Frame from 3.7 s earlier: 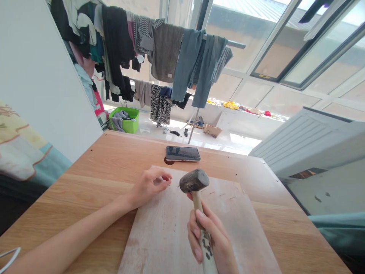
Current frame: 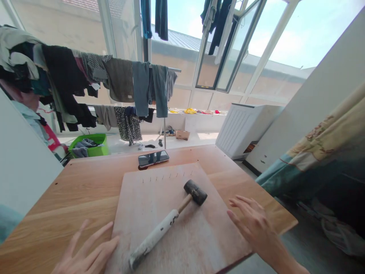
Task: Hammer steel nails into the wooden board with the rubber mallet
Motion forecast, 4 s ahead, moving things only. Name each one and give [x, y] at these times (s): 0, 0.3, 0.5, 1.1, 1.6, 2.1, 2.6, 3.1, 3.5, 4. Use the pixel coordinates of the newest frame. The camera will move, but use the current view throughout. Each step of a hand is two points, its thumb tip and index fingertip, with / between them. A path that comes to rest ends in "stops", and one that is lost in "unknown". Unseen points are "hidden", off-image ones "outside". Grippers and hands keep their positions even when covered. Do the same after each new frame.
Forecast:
right hand: [228, 214]/[227, 203] [197, 201]/[195, 186] [206, 197]/[204, 184] [189, 171]/[192, 174] [188, 170]/[190, 173] [182, 172]/[185, 176] [177, 173]/[178, 177] stops

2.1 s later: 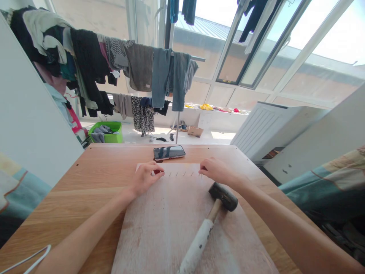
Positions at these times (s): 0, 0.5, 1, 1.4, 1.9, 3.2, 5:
pale wooden board: [182, 215] [182, 215] [182, 215] [182, 215] [182, 215] [182, 215] [95, 247]
left hand: [164, 173]/[165, 175] [166, 171]/[166, 173] [171, 172]/[171, 174] [172, 171]/[172, 173] [178, 173]/[179, 174] [178, 178]/[178, 182] outside
right hand: [200, 171]/[203, 175] [195, 171]/[196, 176] [194, 171]/[194, 176] [195, 171]/[196, 177] [194, 171]/[195, 176] [186, 177]/[186, 181] [181, 251]/[176, 221]

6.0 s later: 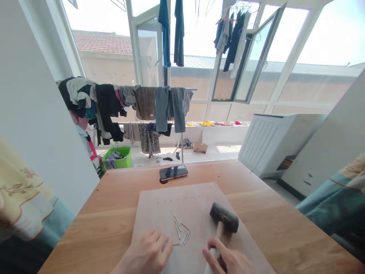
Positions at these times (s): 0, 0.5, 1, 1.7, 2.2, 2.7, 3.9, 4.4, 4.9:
rubber mallet with white handle: [227, 237] [235, 237] [236, 230] [236, 221] [229, 224] [233, 221] [234, 227] [226, 225] [226, 225]
steel nail: [176, 244] [192, 207] [207, 192] [209, 196] stops
left hand: [162, 249]/[169, 244] [191, 209]/[195, 209] [208, 196]/[209, 195] [208, 197]/[211, 197] [208, 196]/[211, 197] [210, 198]/[209, 195] [201, 196]/[203, 195] [200, 195]/[206, 194] [201, 196]/[204, 191]

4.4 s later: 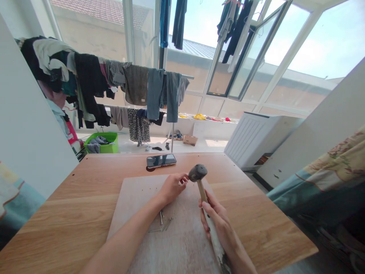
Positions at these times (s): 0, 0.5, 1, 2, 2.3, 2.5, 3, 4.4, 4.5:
rubber mallet with white handle: [208, 210] [207, 210] [207, 210] [216, 211] [214, 212] [213, 211] [214, 210] [198, 213] [197, 212]
left hand: [186, 183]/[191, 182] [186, 183]/[190, 179] [186, 184]/[189, 180] [169, 207]/[173, 203] [173, 226]/[171, 224] [173, 221]/[174, 225] [179, 179]/[180, 175] [176, 187]/[183, 179] [176, 186]/[182, 178]
right hand: [202, 201]/[197, 193] [203, 200]/[197, 192] [203, 202]/[198, 193] [208, 199]/[208, 192] [207, 200]/[208, 191] [207, 199]/[207, 191] [208, 198]/[208, 192] [193, 209]/[189, 196] [194, 209]/[190, 195]

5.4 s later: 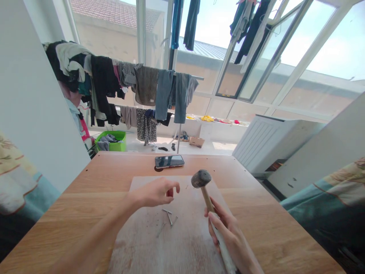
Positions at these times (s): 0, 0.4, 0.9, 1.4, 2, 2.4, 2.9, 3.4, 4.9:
rubber mallet with white handle: [212, 215] [212, 215] [211, 214] [211, 213] [204, 211] [201, 214] [199, 215] [205, 218] [206, 216]
steel nail: hidden [177, 190] [178, 184] [180, 183] [179, 183] [179, 184] [178, 184] [179, 187] [179, 187]
steel nail: [167, 212] [167, 212] [167, 212] [167, 212] [167, 212] [167, 212] [167, 212] [169, 212] [172, 184]
left hand: [168, 199]/[177, 198] [164, 197]/[169, 201] [175, 188]/[179, 187] [179, 186]/[184, 185] [178, 187]/[184, 182] [179, 188]/[183, 182] [177, 188]/[183, 184] [162, 214]/[166, 209] [172, 188]/[175, 183]
right hand: [210, 210]/[204, 196] [209, 210]/[204, 196] [209, 211]/[204, 196] [208, 210]/[203, 197] [200, 205]/[195, 192] [199, 209]/[192, 195] [195, 210]/[190, 197] [197, 208]/[196, 202] [194, 205]/[193, 208]

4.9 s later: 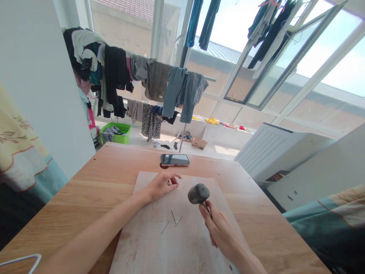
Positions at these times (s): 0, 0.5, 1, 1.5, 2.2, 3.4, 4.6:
rubber mallet with white handle: [211, 218] [203, 205] [203, 203] [200, 206] [213, 223] [217, 232] [212, 219]
steel nail: [174, 217] [174, 217] [174, 217] [174, 217] [182, 217] [170, 183] hidden
left hand: [178, 186]/[181, 181] [177, 186]/[182, 179] [177, 186]/[181, 179] [176, 186]/[182, 179] [175, 216]/[176, 219] [171, 185]/[174, 185] [175, 191]/[173, 190]
right hand: [200, 206]/[198, 209] [191, 188]/[188, 193] [192, 186]/[189, 192] [189, 189]/[187, 195] [203, 212]/[199, 214] [204, 211]/[200, 215] [196, 199]/[193, 205]

